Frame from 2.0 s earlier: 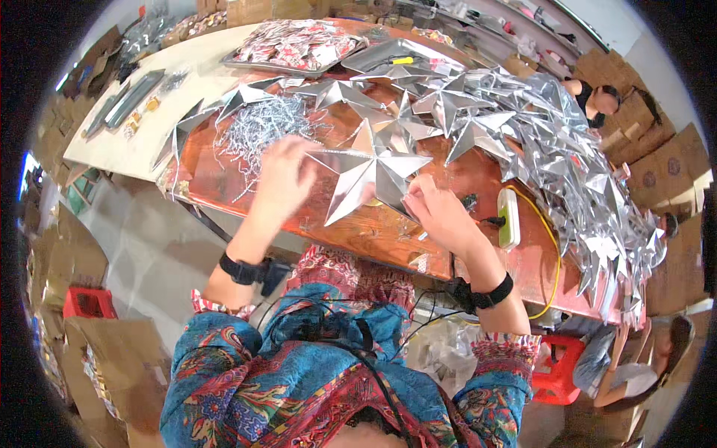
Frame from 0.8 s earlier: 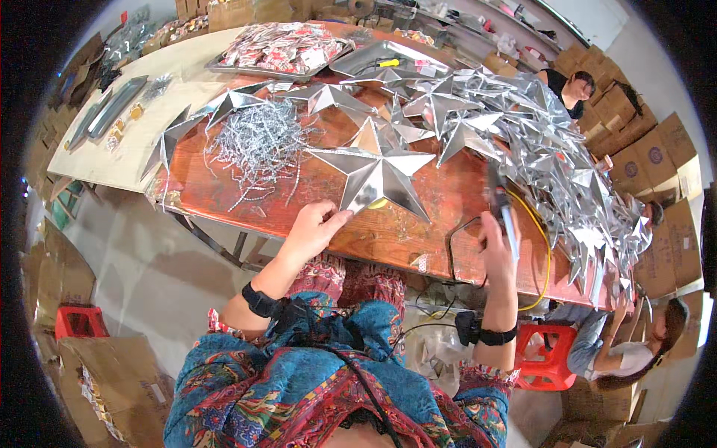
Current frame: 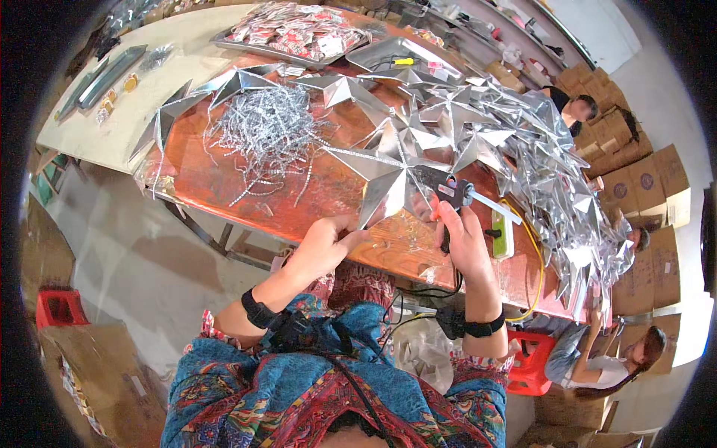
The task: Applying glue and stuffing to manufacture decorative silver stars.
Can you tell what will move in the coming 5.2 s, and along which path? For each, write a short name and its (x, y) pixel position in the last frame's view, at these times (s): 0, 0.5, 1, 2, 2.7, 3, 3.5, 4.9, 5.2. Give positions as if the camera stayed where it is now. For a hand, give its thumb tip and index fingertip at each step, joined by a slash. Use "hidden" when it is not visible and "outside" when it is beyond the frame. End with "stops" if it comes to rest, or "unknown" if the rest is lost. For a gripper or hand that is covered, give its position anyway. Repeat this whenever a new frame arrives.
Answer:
black hot glue gun: (445, 188) (443, 188) (442, 188) (445, 186) (451, 185) (446, 196) (440, 192) (429, 210) (427, 211)
right hand: (444, 204)/(433, 208) (441, 204)/(431, 208) (440, 205)/(432, 212) (445, 204)/(438, 214) (452, 199)/(442, 209) (450, 211)/(440, 221) (441, 210)/(434, 220) (434, 231)/(432, 233) (430, 233)/(428, 231)

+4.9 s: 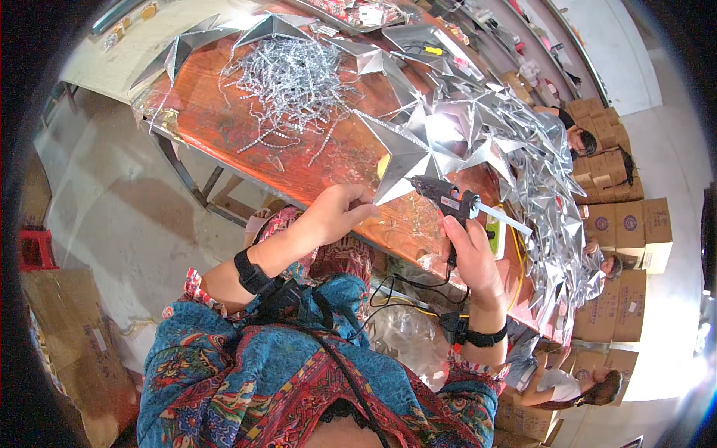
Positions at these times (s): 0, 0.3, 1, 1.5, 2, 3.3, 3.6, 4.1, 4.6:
black hot glue gun: (448, 199) (446, 200) (447, 205) (437, 210) (436, 212) (429, 223) stops
left hand: (373, 210)/(369, 212) (373, 211)/(367, 214) (373, 209)/(366, 212) (372, 210)/(365, 211) (371, 211)/(364, 212) (336, 186)/(334, 184) stops
right hand: (449, 221)/(443, 222) (445, 222)/(440, 219) (446, 229)/(441, 237) (437, 240)/(435, 239) (436, 239)/(433, 242) (430, 246)/(425, 254) (432, 246)/(424, 255) (431, 251)/(426, 243) (435, 246)/(426, 256)

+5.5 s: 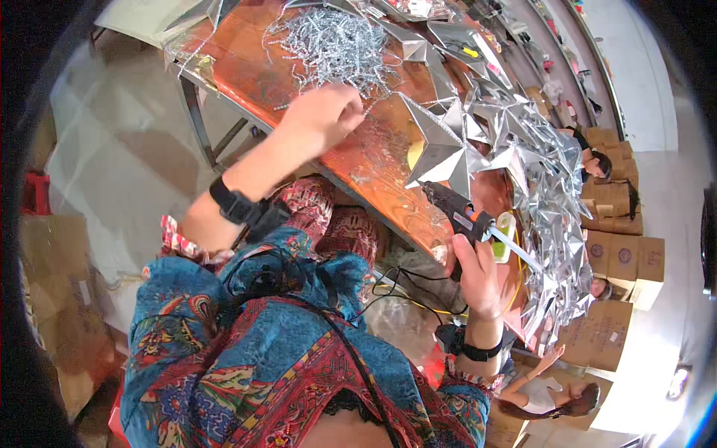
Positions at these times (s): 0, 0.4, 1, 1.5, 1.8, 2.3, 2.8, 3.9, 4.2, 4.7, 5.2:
black hot glue gun: (460, 214) (489, 242) (476, 239) (488, 225) (486, 223) (486, 225) (503, 245) (497, 248) stops
thin silver trim strip: hidden hidden hidden hidden hidden hidden (319, 86) (361, 68) (356, 58) (430, 39) (379, 77)
left hand: (355, 119)/(354, 111) (331, 91)/(330, 90) (331, 105)/(330, 100) (347, 120)/(339, 116) (326, 99)/(324, 97) (324, 110)/(317, 107) (327, 87)/(325, 87) (357, 72)/(365, 64) (353, 57)/(373, 52) (419, 34)/(424, 32) (357, 60)/(358, 55)
right hand: (452, 243)/(452, 225) (451, 257)/(476, 235) (432, 257)/(439, 243) (448, 237)/(446, 229) (447, 238)/(443, 227) (448, 237)/(441, 228) (433, 259)/(466, 232) (478, 260)/(487, 243) (482, 264)/(494, 249) (457, 101)/(461, 77) (401, 96)/(398, 94)

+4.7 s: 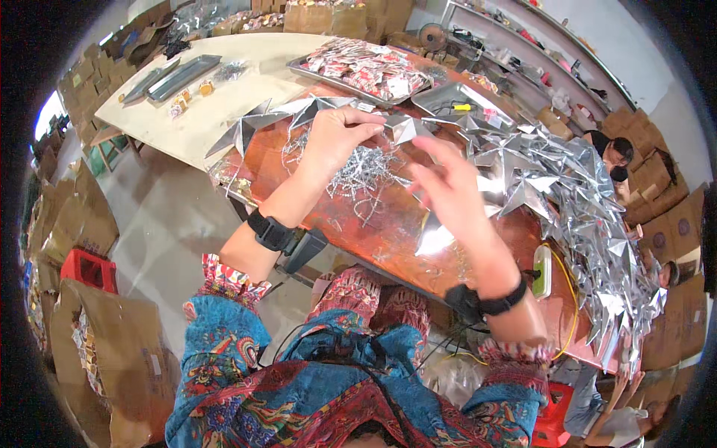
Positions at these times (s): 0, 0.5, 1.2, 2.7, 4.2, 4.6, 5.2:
thin silver trim strip: (387, 125) (360, 172) (396, 220) (435, 249) (441, 228) stops
left hand: (376, 126)/(381, 122) (339, 165)/(341, 160) (386, 226)/(395, 212) (416, 250)/(424, 245) (420, 255)/(427, 241) (420, 256)/(426, 243) (416, 256)/(420, 238)
right hand: (415, 169)/(414, 147) (379, 181)/(379, 180) (414, 227)/(416, 222) (445, 258)/(454, 254) (467, 202)/(468, 205) stops

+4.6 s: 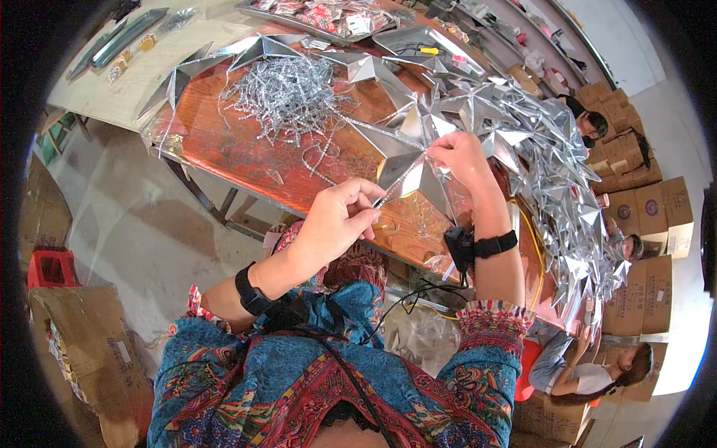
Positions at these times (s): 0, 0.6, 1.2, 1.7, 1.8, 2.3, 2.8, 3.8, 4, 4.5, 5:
thin silver trim strip: (400, 179) (397, 181) (394, 183) (393, 183) (394, 182) (392, 182) (392, 182) (392, 182) (393, 180) (391, 181) (384, 192)
left hand: (376, 213)/(383, 197) (372, 213)/(376, 191) (360, 218)/(356, 199) (358, 219)/(356, 201) (357, 219)/(355, 201) (353, 219)/(356, 202) (353, 219)/(356, 202) (348, 219)/(371, 187) (346, 218)/(370, 187) (349, 221)/(364, 182) (376, 186)/(371, 164)
right hand: (431, 151)/(433, 154) (429, 151)/(431, 154) (430, 151)/(432, 154) (430, 150)/(431, 154) (430, 150)/(429, 154) (429, 152)/(431, 155) (428, 150)/(430, 153) (427, 150)/(433, 149) (426, 149)/(433, 148) (491, 120)/(486, 124) (428, 200)/(430, 179)

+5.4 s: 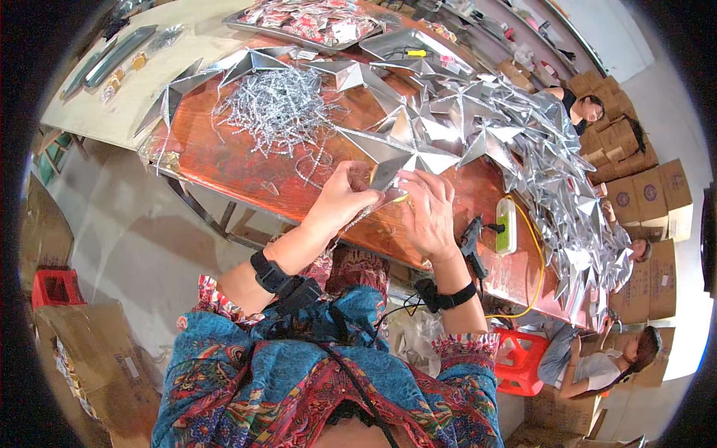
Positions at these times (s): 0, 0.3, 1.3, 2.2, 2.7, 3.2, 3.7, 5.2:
thin silver trim strip: (380, 197) (379, 197) (375, 201) (371, 204) (375, 200) (375, 200) (374, 201) (426, 171)
left hand: (377, 193)/(367, 167) (375, 193)/(367, 170) (357, 200)/(360, 190) (351, 201)/(357, 194) (353, 198)/(353, 189) (351, 199)/(352, 190) (353, 187)/(352, 196) (298, 144)/(309, 111)
right hand: (410, 204)/(407, 184) (412, 196)/(411, 174) (391, 225)/(389, 204) (376, 246)/(375, 224) (407, 195)/(415, 166) (410, 193)/(417, 167) (397, 218)/(399, 190) (434, 208)/(448, 192)

